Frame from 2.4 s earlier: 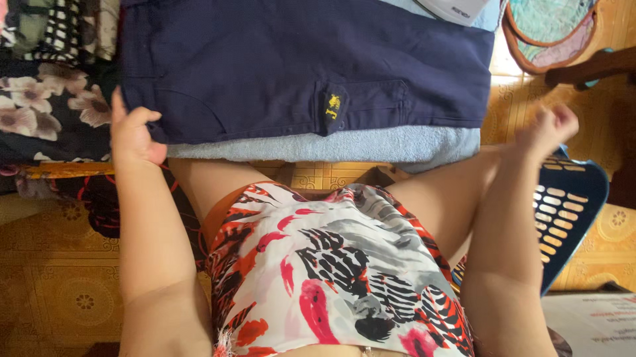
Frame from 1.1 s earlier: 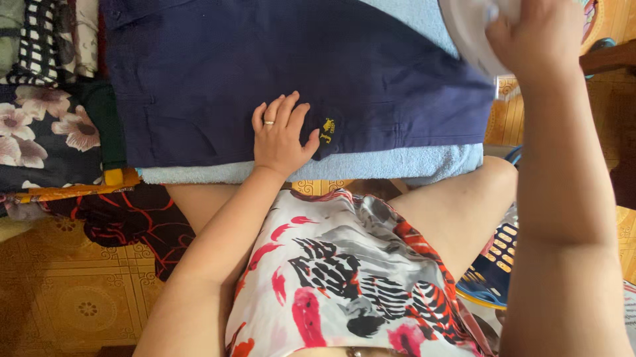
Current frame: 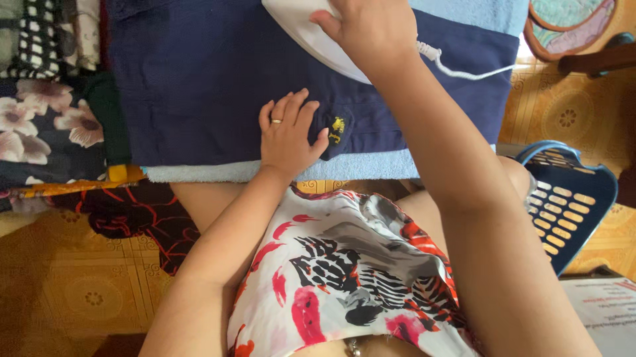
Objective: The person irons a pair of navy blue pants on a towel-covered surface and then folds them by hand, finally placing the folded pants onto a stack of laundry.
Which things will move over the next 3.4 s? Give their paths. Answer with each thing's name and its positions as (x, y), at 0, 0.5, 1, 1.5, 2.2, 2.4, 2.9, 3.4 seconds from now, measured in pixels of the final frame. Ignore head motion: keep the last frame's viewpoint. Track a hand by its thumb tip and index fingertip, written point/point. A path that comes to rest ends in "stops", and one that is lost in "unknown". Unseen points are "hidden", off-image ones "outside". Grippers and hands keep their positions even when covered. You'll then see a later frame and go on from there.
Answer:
white electric iron: (328, 32) (477, 81) (421, 69) (334, 53) (406, 68) (330, 61) (436, 88) (400, 116)
left hand: (323, 133)/(314, 106) (321, 130)/(313, 106) (320, 130)/(312, 105) (319, 130)/(306, 105) (319, 127)/(305, 102) (319, 125)/(302, 102) (314, 123)/(302, 103) (309, 122)/(301, 103)
right hand: (319, 22)/(343, 9) (486, 73)/(505, 64) (424, 66)/(447, 52) (330, 53)/(344, 32) (404, 74)/(422, 56) (319, 67)/(334, 45) (433, 85)/(452, 69) (399, 131)/(409, 110)

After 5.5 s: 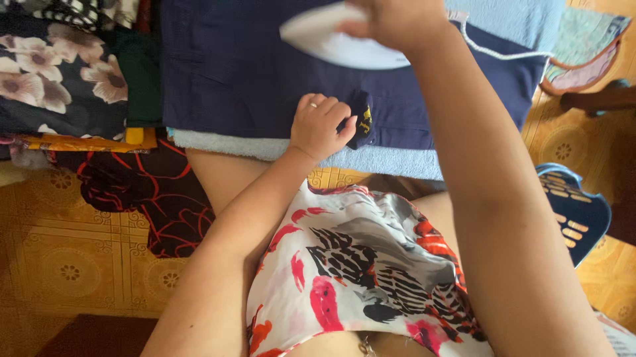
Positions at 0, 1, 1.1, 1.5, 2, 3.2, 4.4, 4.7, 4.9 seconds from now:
white electric iron: hidden (307, 82) (325, 74) (297, 101) (297, 92) (342, 61) (362, 26) (351, 24) (278, 23)
left hand: (352, 118)/(344, 117) (169, 94)/(153, 92) (171, 96)/(155, 94) (171, 96)/(156, 92) (172, 97)/(157, 93) (178, 33)/(163, 22) (169, 6)/outside stops

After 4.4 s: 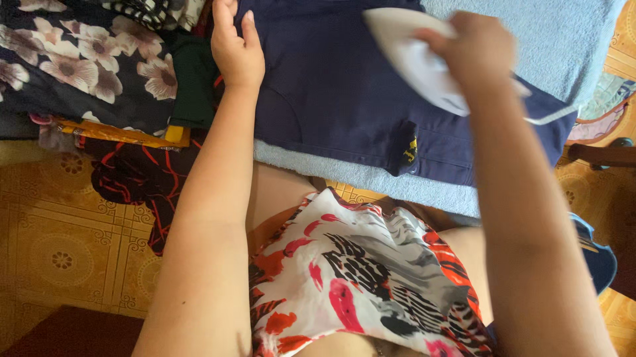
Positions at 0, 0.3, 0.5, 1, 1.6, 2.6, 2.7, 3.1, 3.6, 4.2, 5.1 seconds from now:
navy blue pants: (378, 89) (378, 89) (378, 89) (378, 89) (378, 89) (378, 89) (378, 89) (378, 89) (378, 89) (378, 89) (373, 71)
white electric iron: (425, 58) (417, 54) (355, 45) (393, 99) (423, 100) (392, 102) (415, 95) (543, 141) (547, 129) (551, 114) (588, 26)
left hand: (249, 13)/outside (249, 11)/outside (248, 11)/outside (249, 10)/outside (249, 8)/outside (252, 11)/outside (252, 12)/outside (273, 19)/outside (280, 33)/outside (284, 28)/outside (297, 23)/outside
right hand: (412, 41)/(441, 43) (409, 41)/(435, 42) (343, 28)/(368, 13) (378, 104)/(402, 81) (413, 114)/(428, 86) (373, 111)/(394, 81) (395, 98)/(419, 70) (539, 132)/(560, 134) unknown

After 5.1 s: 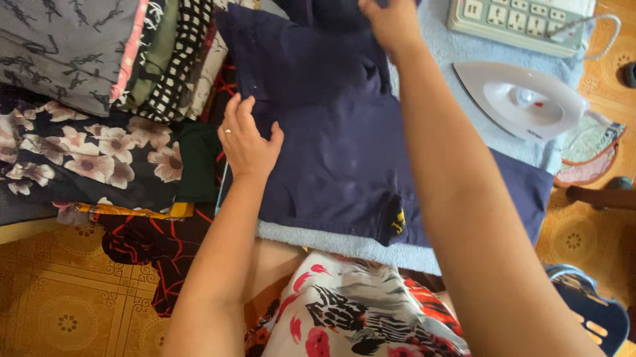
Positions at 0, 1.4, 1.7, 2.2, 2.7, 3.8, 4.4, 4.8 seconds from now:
navy blue pants: (353, 144) (361, 140) (379, 163) (376, 175) (397, 182) (372, 165) (384, 159) (359, 149)
left hand: (274, 125)/(249, 98) (272, 126)/(250, 102) (270, 122)/(249, 97) (334, 97)/(343, 77) (360, 100)/(375, 87) (222, 169)/(229, 162) (199, 110)/(212, 92) (288, 149)/(288, 128)

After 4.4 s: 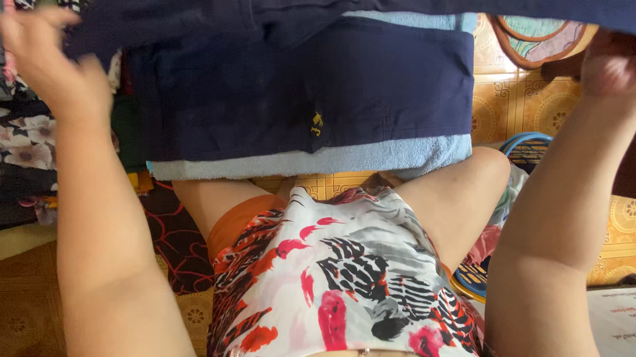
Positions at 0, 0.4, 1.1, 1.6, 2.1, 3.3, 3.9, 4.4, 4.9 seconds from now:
navy blue pants: (303, 74) (302, 82) (312, 92) (305, 81) (304, 75) (290, 90) (305, 91) (286, 93) (286, 93)
white electric iron: outside outside outside outside outside outside outside outside (356, 81)
left hand: (79, 69)/(79, 41) (202, 92)/(196, 69) (241, 44)/(251, 36) (269, 13)/outside (267, 16)/(259, 5) (192, 156)/(185, 134) (179, 52)/(151, 46) (262, 99)/(236, 67) (228, 111)/(195, 85)
right hand: outside (551, 118)/(525, 95) (590, 118)/(570, 92) (556, 117)/(539, 94) (511, 118)/(554, 118) (370, 139)/(366, 124) (289, 25)/(295, 5) outside (376, 79)/(382, 45)

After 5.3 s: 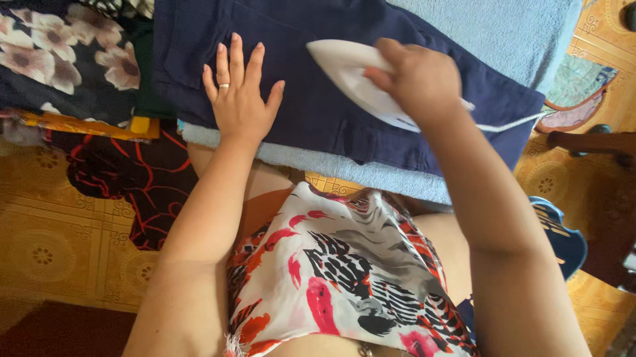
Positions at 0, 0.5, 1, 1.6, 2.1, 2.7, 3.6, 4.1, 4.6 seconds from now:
white electric iron: (370, 81) (456, 119) (421, 71) (434, 103) (434, 113) (391, 135) (309, 101) (378, 80) (339, 44)
left hand: (281, 83)/(258, 45) (282, 82)/(259, 44) (283, 84)/(262, 46) (283, 81)/(260, 45) (282, 81)/(261, 44) (244, 78)/(231, 50) (220, 74)/(200, 44) stops
right hand: (372, 76)/(389, 54) (454, 121)/(473, 100) (429, 65)/(449, 46) (442, 105)/(457, 81) (440, 113)/(453, 89) (409, 132)/(419, 104) (330, 99)/(339, 69) (385, 69)/(404, 48) (335, 24)/(363, 12)

